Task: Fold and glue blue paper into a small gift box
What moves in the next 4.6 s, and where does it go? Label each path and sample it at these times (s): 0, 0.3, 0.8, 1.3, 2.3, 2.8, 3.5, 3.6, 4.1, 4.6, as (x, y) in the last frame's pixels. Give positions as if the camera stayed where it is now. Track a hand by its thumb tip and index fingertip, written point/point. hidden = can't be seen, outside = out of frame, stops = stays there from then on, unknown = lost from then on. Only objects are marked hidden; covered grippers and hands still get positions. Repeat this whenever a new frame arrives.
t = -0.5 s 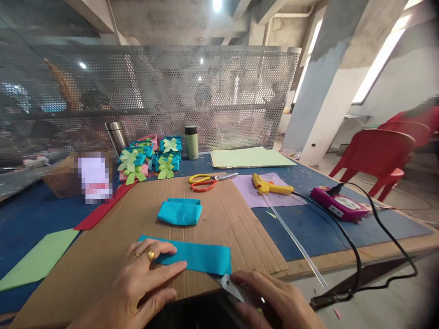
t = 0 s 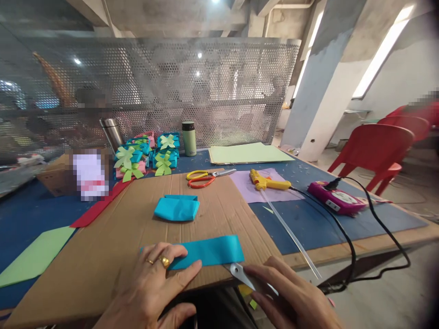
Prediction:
metal craft knife: (244, 277) (244, 275) (246, 277) (236, 277) (234, 278) (229, 280) (221, 284) (222, 286) (217, 285) (214, 280)
left hand: (185, 292)/(197, 263) (183, 285)/(193, 259) (182, 286)/(193, 263) (181, 284)/(193, 263) (147, 285)/(166, 263) (162, 295)/(178, 265) (161, 296)/(177, 266) (161, 295)/(178, 265) (161, 299)/(175, 256) (136, 299)/(150, 267)
right hand: (255, 289)/(240, 269) (255, 288)/(241, 270) (259, 290)/(244, 275) (250, 289)/(235, 275) (245, 290)/(230, 274) (244, 293)/(228, 276) (235, 298)/(220, 280) (236, 300)/(221, 282) (232, 300)/(216, 283) (230, 293)/(216, 275)

